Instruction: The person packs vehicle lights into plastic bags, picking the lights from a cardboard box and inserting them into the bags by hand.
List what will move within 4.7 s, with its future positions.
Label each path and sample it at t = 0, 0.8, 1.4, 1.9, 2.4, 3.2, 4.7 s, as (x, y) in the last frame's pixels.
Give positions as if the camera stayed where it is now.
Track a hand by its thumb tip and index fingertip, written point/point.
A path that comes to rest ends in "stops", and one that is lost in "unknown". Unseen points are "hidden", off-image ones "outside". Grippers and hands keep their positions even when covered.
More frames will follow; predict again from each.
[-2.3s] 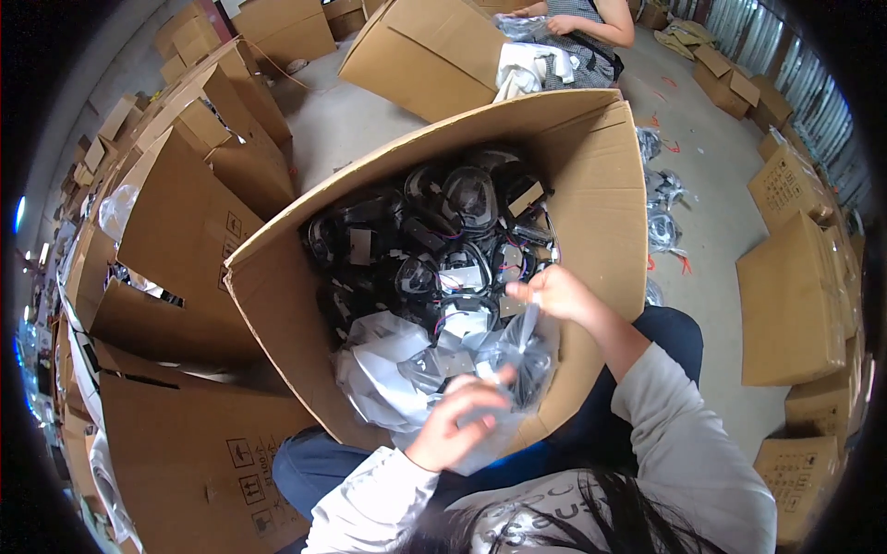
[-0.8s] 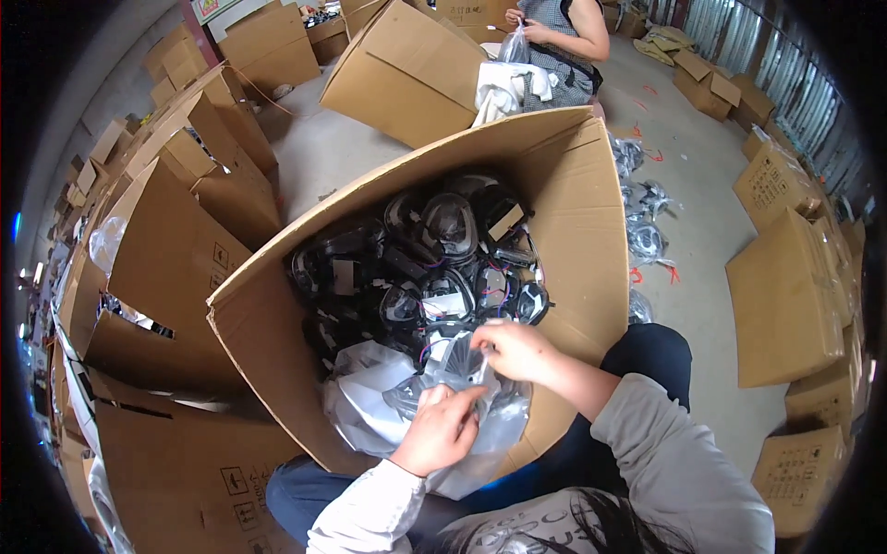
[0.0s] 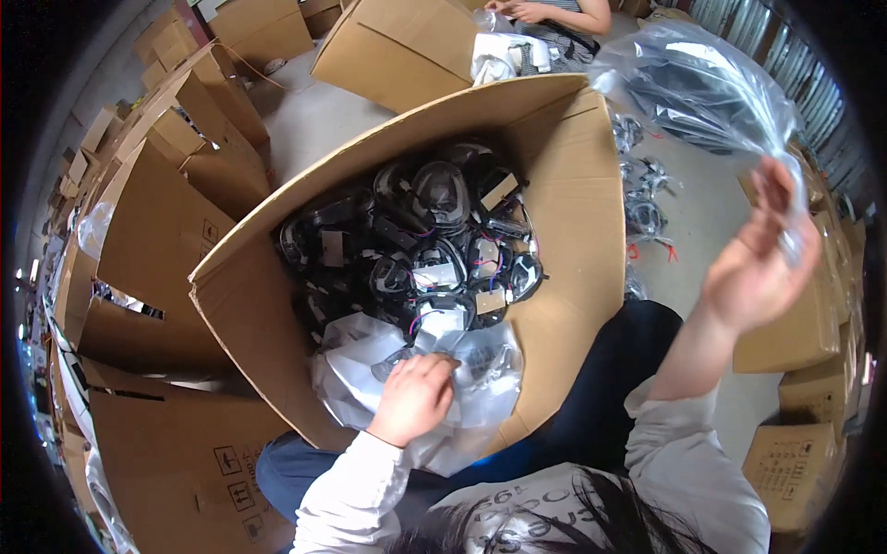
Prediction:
clear plastic bag: (416, 381) (419, 379) (429, 387) (365, 353) (376, 365) (468, 301) (445, 309)
left hand: (447, 387)/(451, 369) (444, 397)/(437, 382) (428, 364)/(422, 358) (264, 379)/(258, 370) (270, 359)/(268, 360) (363, 355)/(365, 366) (390, 354)/(380, 365)
right hand: (785, 216)/(780, 190) (621, 182)/(600, 192) (541, 276)/(567, 292) (454, 345)/(426, 355) (457, 324)/(450, 301) (511, 264)/(504, 228) (502, 276)/(486, 263)

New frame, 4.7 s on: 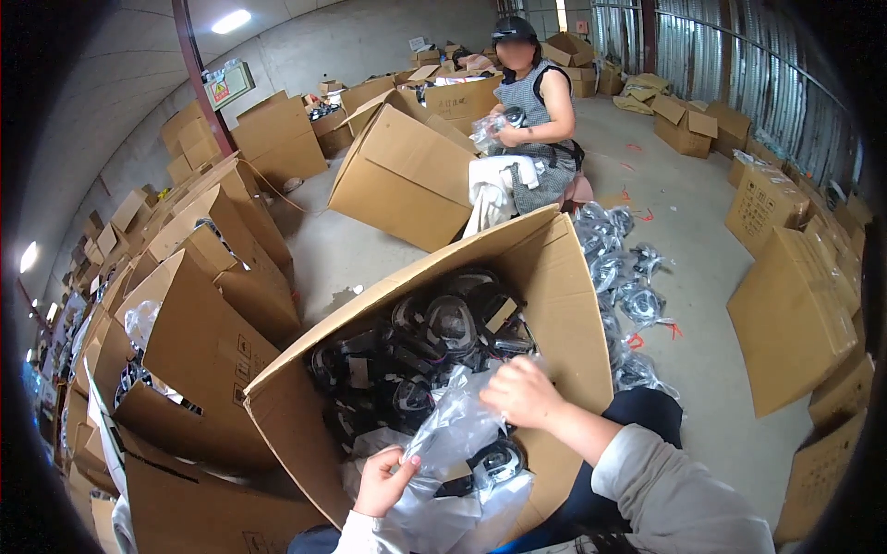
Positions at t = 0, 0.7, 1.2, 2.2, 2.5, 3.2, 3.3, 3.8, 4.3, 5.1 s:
clear plastic bag: (455, 422) (525, 446) (572, 387) (551, 396) (538, 405) (530, 403) (541, 414) (517, 511) (521, 455) (510, 445)
black vehicle light with clear lens: hidden hidden (381, 455) (381, 455) (381, 455) (373, 456) (375, 433) (455, 464) (397, 505) (462, 453)
black vehicle light with clear lens: (495, 464) hidden hidden hidden (494, 453) (481, 424) (494, 395) (474, 476) (458, 514) (479, 478)
bundle of plastic bags with red band: hidden (403, 453) (465, 427) (457, 423) stops
white cloth: (374, 454) (409, 492) (535, 433) (552, 399) (542, 402) stops
loose clear plastic bags: (457, 515) (457, 515) (457, 515) (484, 512) (498, 526) stops
left hand: (411, 460)/(403, 468) (393, 466)/(381, 453) (450, 435)/(422, 411) (539, 477)/(523, 458) (413, 456)/(396, 442) (390, 450)/(364, 440) (387, 433)/(361, 424) (444, 519)/(415, 469) (372, 482)/(411, 454) (433, 459)/(445, 444)
right hand: (501, 391)/(486, 383) (493, 413)/(480, 414) (513, 385)/(518, 332) (492, 439)/(472, 396) (501, 464)/(491, 447) (489, 439)/(500, 413) (487, 413)/(502, 390) (475, 413)/(450, 429) (492, 409)/(475, 417) (531, 492)/(509, 516)

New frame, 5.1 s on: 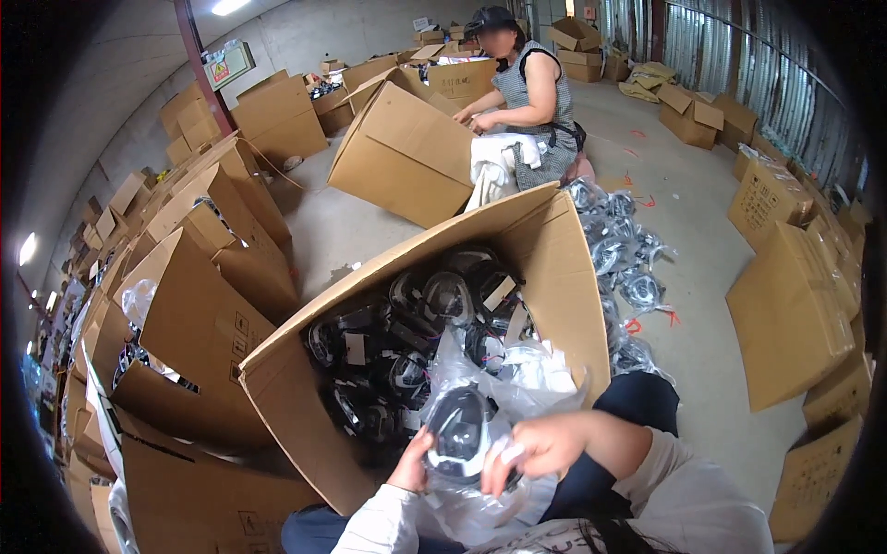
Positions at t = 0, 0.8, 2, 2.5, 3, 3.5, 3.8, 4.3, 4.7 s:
clear plastic bag: (506, 422) (479, 409) (493, 406) (490, 468) (489, 405) (620, 207) hidden hidden hidden
black vehicle light with clear lens: (457, 429) (473, 413) (474, 410) (479, 472) (477, 415) (614, 206) hidden hidden hidden
black vehicle light with clear lens: (474, 457) (484, 437) (502, 420) (498, 481) (500, 418) (634, 216) hidden hidden hidden
clear plastic bag: hidden hidden hidden hidden hidden (507, 489) (507, 489) (497, 483) (463, 440)
loose clear plastic bags: (485, 512) (485, 512) (485, 512) (485, 512) (485, 512) (485, 512) (485, 512) (485, 512) (466, 507)
left hand: (429, 436)/(441, 421) (449, 425)/(468, 427) (448, 493)/(453, 488) (474, 485)/(470, 481) (487, 485)/(483, 457) (500, 492)/(496, 457) (491, 480)/(487, 450) (477, 481)/(466, 483) (421, 448)/(419, 447)
right hand: (526, 472)/(504, 496) (519, 523)/(485, 543) (499, 358)/(497, 357) (475, 424)/(466, 415) (556, 301)/(540, 328) (637, 240)/(620, 252) (596, 280)/(590, 293) (587, 286)/(578, 291) (518, 329)/(526, 294)

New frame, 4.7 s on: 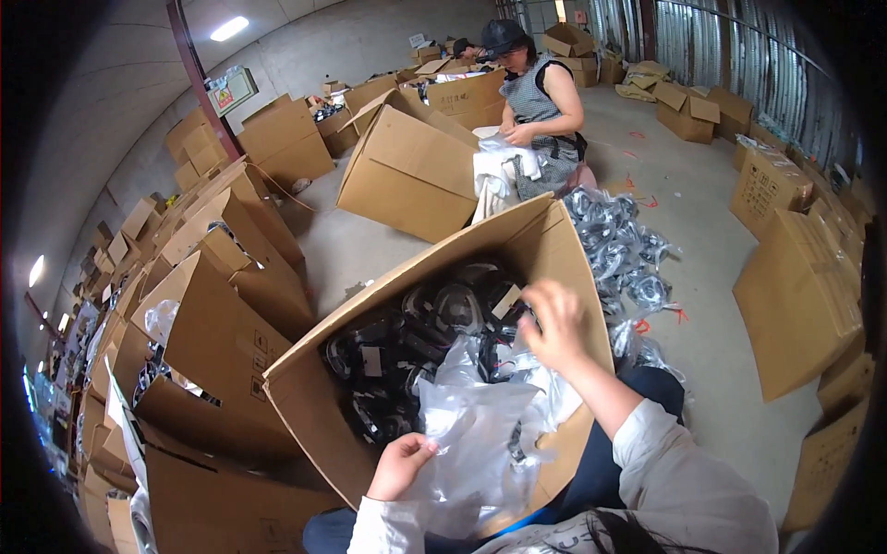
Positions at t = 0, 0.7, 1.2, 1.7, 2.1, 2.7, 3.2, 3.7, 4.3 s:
clear plastic bag: (474, 436) (470, 410) (401, 395) (421, 376) (457, 389) (444, 368) (502, 372) (558, 311) (534, 329)
black vehicle light with clear lens: (378, 415) (378, 415) (378, 415) (378, 415) (378, 415) (378, 415) (378, 415) (390, 396) (387, 362)
loose clear plastic bags: (478, 499) (470, 484) (513, 431) (511, 453) stops
left hand: (436, 447)/(434, 447) (427, 433)/(409, 426) (323, 419)/(343, 419) (379, 418)/(403, 402) (407, 420)/(394, 418) (367, 419)/(371, 426) (404, 409)/(390, 398) (397, 411)/(352, 406) (372, 383)/(359, 360)
right hand: (522, 331)/(528, 298) (512, 359)/(504, 355) (558, 323)/(556, 317) (469, 407)/(459, 386) (473, 390)/(482, 400) (513, 340)/(520, 331) (510, 335)/(513, 343) (503, 344)/(504, 331) (485, 357)/(489, 331)

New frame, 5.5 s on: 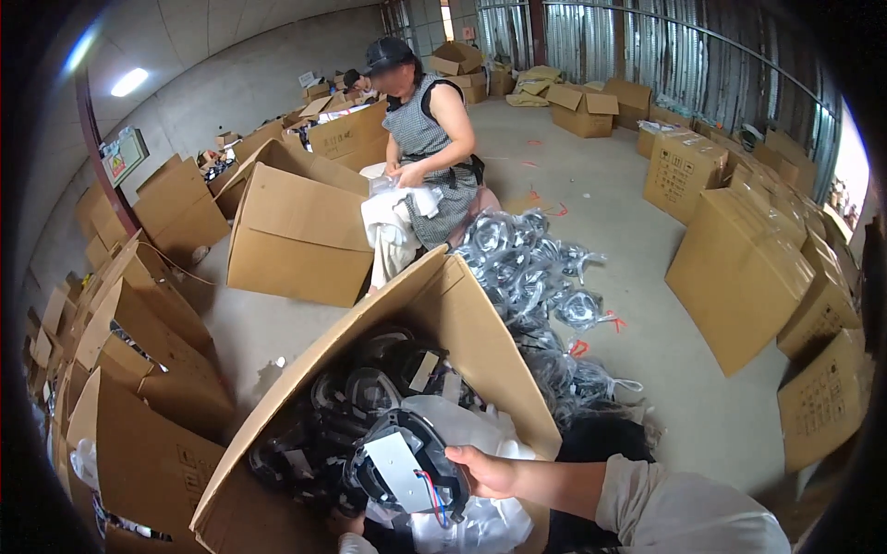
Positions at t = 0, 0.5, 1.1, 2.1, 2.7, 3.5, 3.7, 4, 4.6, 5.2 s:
clear plastic bag: (464, 436) (457, 474) (445, 530) (411, 508) outside outside outside outside (443, 505) (421, 550)
black vehicle light with clear lens: (409, 467) (398, 490) outside outside (400, 537) outside outside outside (425, 547) outside
black vehicle light with clear lens: (344, 492) (309, 520) hidden hidden outside outside outside outside (399, 515) (390, 542)
left hand: (360, 515)/(328, 508) (294, 520)/(314, 531) unknown
right hand: (442, 448)/(405, 468) (425, 453)/(394, 482) outside (399, 517)/(384, 532) (424, 497)/(396, 529) (420, 540)/outside (425, 546)/outside (441, 521)/(418, 548) outside outside/(398, 492)

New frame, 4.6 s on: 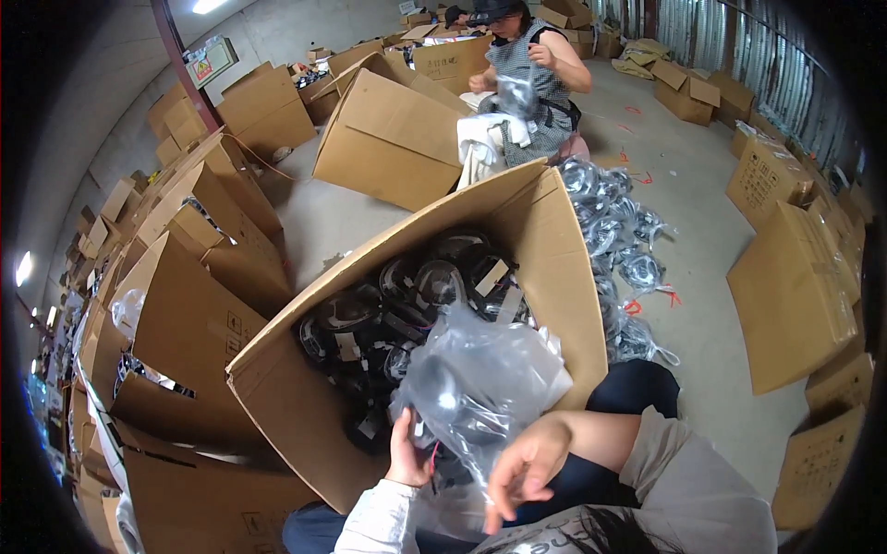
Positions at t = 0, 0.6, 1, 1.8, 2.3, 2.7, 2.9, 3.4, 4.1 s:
clear plastic bag: (485, 381) (449, 423) (457, 459) (486, 443) (470, 446) (473, 464) (474, 472) (489, 456) (684, 209)
black vehicle light with clear lens: (450, 429) (439, 423) (464, 470) (494, 449) (479, 453) (481, 471) (481, 476) (504, 460) (709, 226)
black vehicle light with clear lens: (437, 395) (425, 406) (443, 459) (476, 447) (456, 447) (459, 465) (460, 471) (475, 456) (673, 204)
left hand: (402, 413)/(424, 406) (432, 460)/(443, 438) (448, 454)/(433, 428) (474, 481)/(467, 473) (422, 468)/(437, 459) (450, 463)/(448, 444) (450, 461)/(447, 452) (507, 518)/(483, 516) (496, 488)/(502, 464)
right hand: (531, 489)/(508, 517) (470, 440)/(451, 355) (455, 462)/(430, 398) (489, 387)/(463, 367) (455, 402)/(477, 406) (458, 471)/(453, 455) (458, 470)/(455, 459) (466, 406)/(457, 394) (674, 236)/(657, 231)

